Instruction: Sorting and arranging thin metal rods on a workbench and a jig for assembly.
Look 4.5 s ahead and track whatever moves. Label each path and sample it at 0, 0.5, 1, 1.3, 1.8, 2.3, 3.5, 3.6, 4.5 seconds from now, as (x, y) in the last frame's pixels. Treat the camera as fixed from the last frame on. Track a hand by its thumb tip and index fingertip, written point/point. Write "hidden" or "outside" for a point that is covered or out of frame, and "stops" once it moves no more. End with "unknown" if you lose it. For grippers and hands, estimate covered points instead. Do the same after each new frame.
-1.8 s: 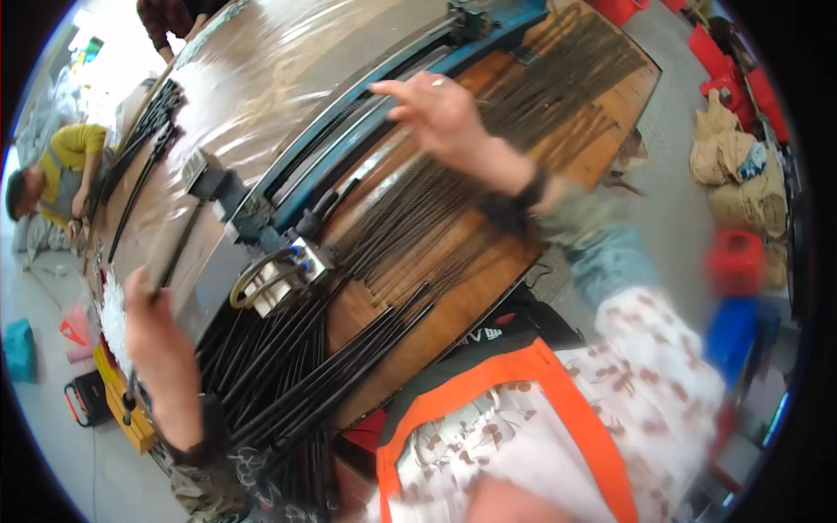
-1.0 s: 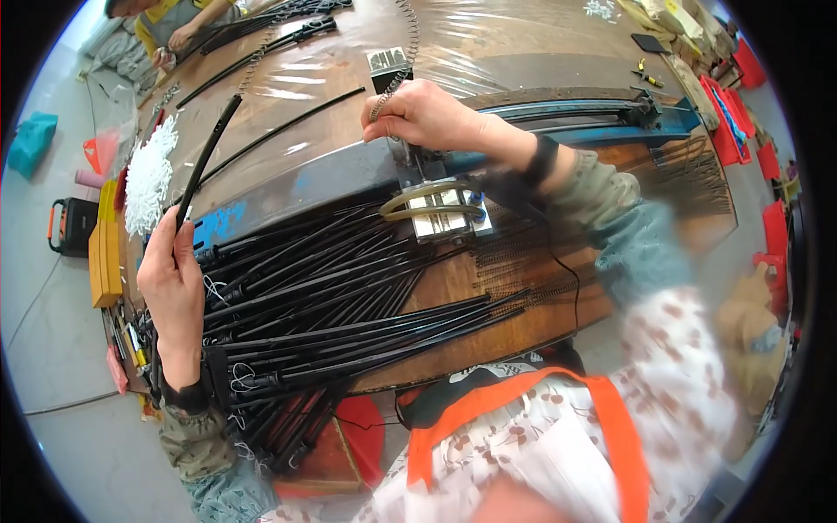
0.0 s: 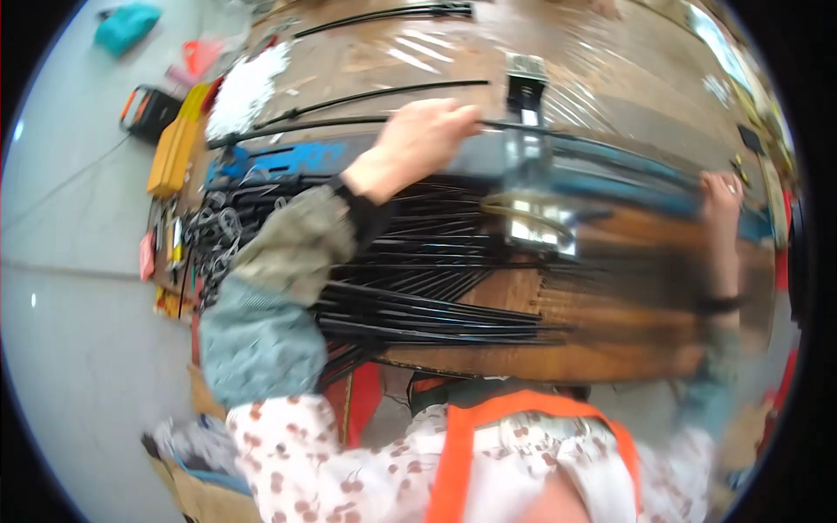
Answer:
black rod with end fitting: (379, 119) (387, 133) (394, 135) (394, 139) (398, 99) (380, 96) stops
black rod with end fitting: hidden hidden hidden hidden hidden (491, 301) (267, 78) (254, 133) (518, 160)
long thin coil spring: (628, 154) (619, 159) (577, 148) hidden hidden hidden hidden hidden hidden
long thin coil spring: hidden hidden hidden hidden (634, 328) (672, 318) (543, 36) (519, 54) (650, 158)
left hand: (469, 135)/(458, 128) (481, 137)/(465, 139) (471, 133)/(453, 135) (466, 130)/(450, 131) (415, 147)/(424, 128) (510, 300)/(538, 278) (288, 82)/(287, 65) (270, 126)/(271, 106) (559, 167)/(575, 149)
right hand: (711, 185)/(709, 181) (704, 190)/(704, 184) (629, 238)/(633, 215) (598, 226)/(598, 211) (555, 332)/(567, 324) (628, 308)/(640, 295) (616, 168)/(618, 165) (620, 172)/(624, 168) (730, 257)/(729, 255)

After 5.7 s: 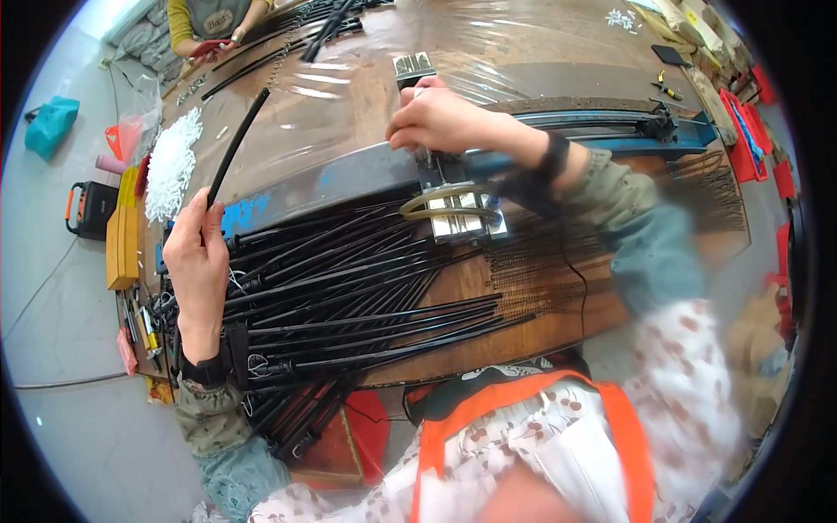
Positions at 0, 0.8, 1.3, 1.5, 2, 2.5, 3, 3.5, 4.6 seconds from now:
black rod with end fitting: (207, 209) (303, 166) (301, 180) (308, 182) (320, 173) (259, 153) (282, 148) stops
long thin coil spring: (360, 10) (540, 120) (546, 118) (538, 122) hidden hidden hidden hidden hidden
left hand: (213, 207)/(205, 190) (393, 144)/(376, 146) (398, 151)/(390, 153) (396, 155)/(396, 156) (387, 148)/(377, 152) (323, 136)/(324, 127) (411, 244)/(410, 237) (398, 245)/(413, 225) (409, 305)/(424, 281)
right hand: (398, 145)/(399, 140) (638, 120)/(637, 117) (631, 128)/(628, 117) (597, 167)/(593, 148) (529, 196)/(530, 177) (551, 194)/(550, 192) (525, 233)/(525, 221) (535, 259)/(521, 251) (525, 272)/(512, 246)

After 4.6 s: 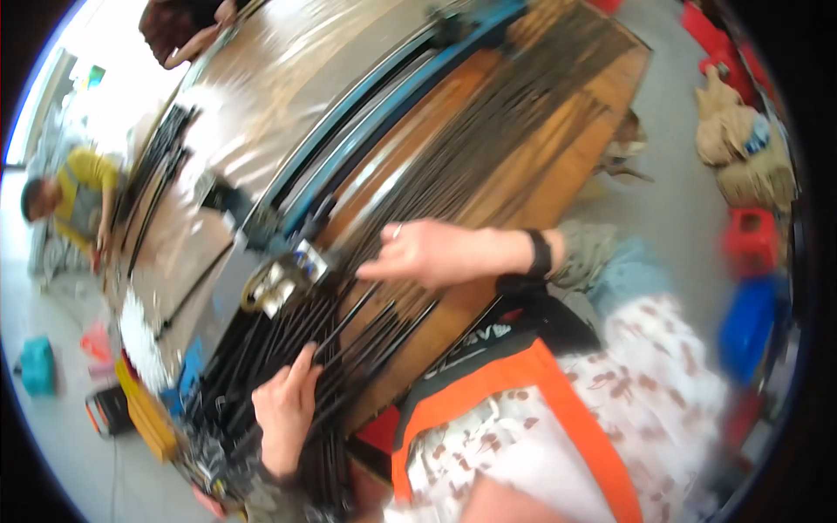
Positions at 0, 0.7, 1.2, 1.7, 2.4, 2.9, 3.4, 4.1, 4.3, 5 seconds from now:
black rod with end fitting: (290, 386) (278, 207) (231, 248) (125, 331) (172, 375) (203, 293) (216, 296) (232, 294) (227, 288) (193, 287)
long thin coil spring: (458, 216) (550, 90) (482, 113) (249, 117) (159, 227) (349, 103) (351, 109) (295, 163) hidden hidden
left hand: (316, 366)/(311, 343) (312, 186)/(332, 147) (257, 229)/(270, 192) (131, 319)/(123, 306) (165, 384)/(155, 377) (226, 261)/(220, 263) (235, 247)/(235, 256) (241, 242)/(236, 252) (241, 249)/(236, 257) (263, 316)/(257, 300)
right hand: (397, 276)/(364, 266) (465, 108)/(454, 73) (395, 150)/(382, 128) (391, 117)/(375, 106) (239, 248)/(243, 234) (423, 36)/(422, 34) (426, 41)/(426, 34) (403, 154)/(381, 144) (369, 191)/(348, 183) (438, 307)/(432, 301)

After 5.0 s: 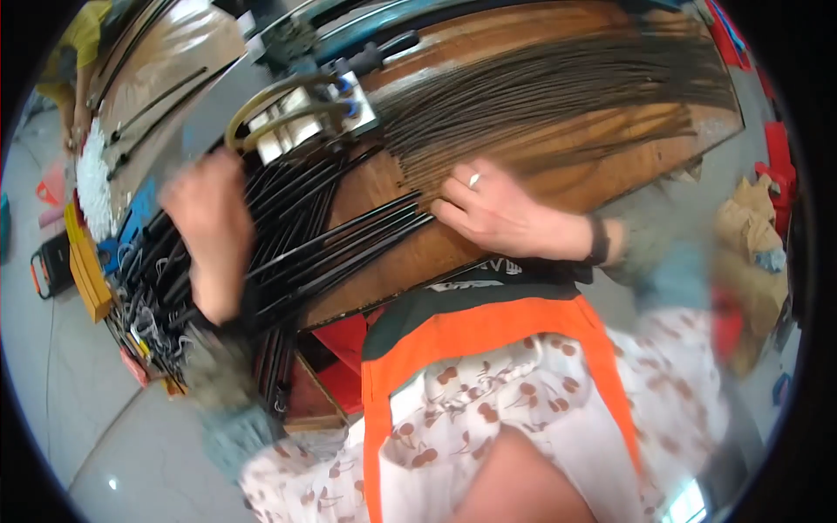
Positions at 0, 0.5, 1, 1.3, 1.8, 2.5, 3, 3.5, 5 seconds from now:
black rod with end fitting: hidden (273, 218) (253, 233) (231, 195) (233, 119) (70, 231) (112, 249) (167, 143) (195, 144)
long thin coil spring: (562, 163) (566, 109) (554, 125) (606, 93) (621, 61) outside (127, 61) outside hidden
black valve lever: (396, 46) (396, 46) (396, 46) (396, 46) (396, 46) (396, 46) (396, 46) (396, 46) (390, 70)
left hand: (235, 174)/(232, 151) (345, 197)/(371, 153) (283, 233)/(293, 197) (282, 186)/(298, 139) (279, 101)/(305, 52) (54, 257)/(38, 237) (96, 266)/(81, 251) (207, 101)/(200, 92) (225, 82)/(217, 95)
right hand: (457, 221)/(455, 212) (512, 125)/(514, 95) (440, 151)/(457, 135) (519, 112)/(534, 85) (559, 73)/(558, 16) (235, 23)/(233, 21) (209, 85)/(210, 74) outside (423, 62)/(400, 49)

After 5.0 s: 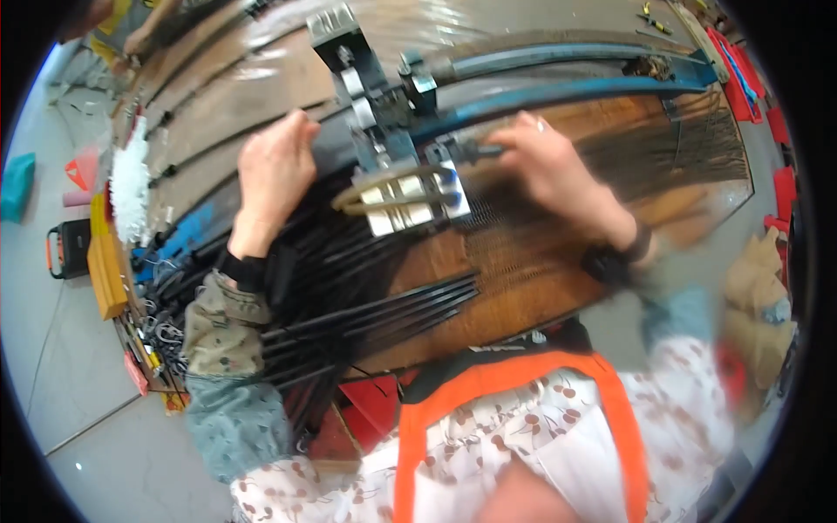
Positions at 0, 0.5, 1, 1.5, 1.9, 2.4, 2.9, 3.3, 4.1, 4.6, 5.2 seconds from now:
black rod with end fitting: (255, 167) (225, 134) stops
black rod with end fitting: hidden hidden (348, 327) (383, 238) (262, 214) (117, 265) (144, 258) (207, 182) (244, 156) (265, 151) (233, 144)
long thin coil spring: hidden (577, 248) (561, 226) (629, 194) (545, 100) outside (329, 23) (504, 42) (470, 54) hidden hidden
black valve lever: (484, 150) (478, 136) (478, 136) (478, 136) (478, 136) (478, 136) (478, 136) (478, 136) (478, 136) (483, 147) (483, 132)
left hand: (311, 118)/(299, 127) (289, 219)/(283, 211) (355, 323)/(357, 301) (354, 229)/(396, 180) (242, 203)/(263, 154) (127, 262)/(114, 246) (163, 239)/(153, 218) (311, 116)/(296, 121) (306, 121)/(297, 127) (302, 121)/(291, 129) (367, 250)/(359, 249)
right hand: (501, 141)/(486, 127) (496, 287)/(491, 281) (498, 247)/(498, 229) (551, 191)/(560, 165) (554, 120)/(557, 92) (325, 95)/(323, 86) (451, 42)/(455, 42) (620, 42)/(620, 39) (561, 116)/(556, 97) (488, 146)/(482, 128) (480, 212)/(490, 205)

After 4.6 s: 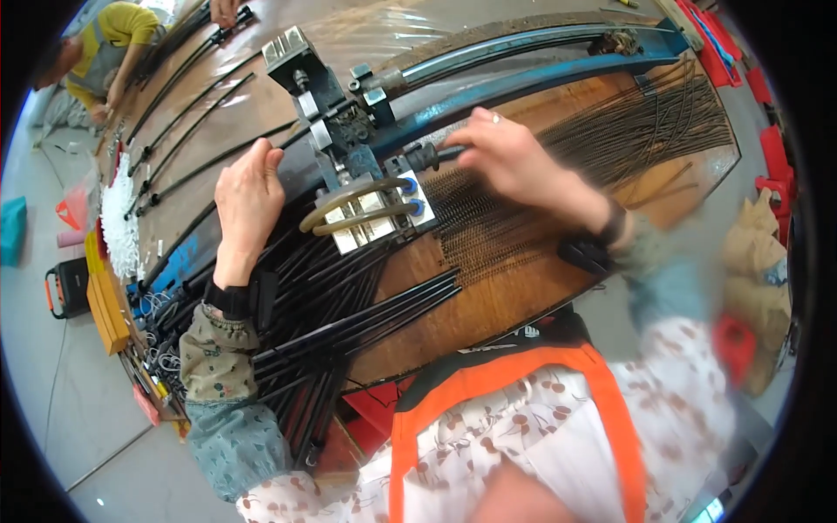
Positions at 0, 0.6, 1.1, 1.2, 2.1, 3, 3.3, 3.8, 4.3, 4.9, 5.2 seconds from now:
black rod with end fitting: (242, 180) (212, 176) (212, 176) (212, 176) hidden hidden hidden hidden hidden hidden hidden
black rod with end fitting: hidden (308, 293) (320, 302) (317, 303) (301, 324) (341, 305) (337, 301) (341, 310) hidden hidden hidden
black rod with end fitting: hidden hidden hidden hidden hidden hidden hidden (303, 284) (346, 303) (341, 307) (338, 294)
long thin coil spring: hidden hidden (548, 172) (548, 177) (571, 188) (570, 196) (558, 193) (566, 198) hidden hidden hidden
left hand: (276, 146)/(267, 155) (352, 265)/(344, 264) (351, 293)/(349, 279) (349, 295)/(347, 280) (379, 291)/(373, 278) (375, 296)/(375, 276) (376, 283)/(373, 269) (331, 271)/(331, 265) (406, 285)/(408, 263) (427, 286)/(420, 280) (381, 257)/(376, 241)
right hand: (457, 150)/(449, 133) (459, 216)/(466, 208) (451, 238)/(448, 224) (453, 242)/(451, 227) (474, 236)/(472, 217) (484, 242)/(476, 223) (466, 263)/(450, 238) (468, 258)/(464, 250) (457, 266)/(458, 245) (461, 277)/(448, 258) (462, 207)/(461, 203)

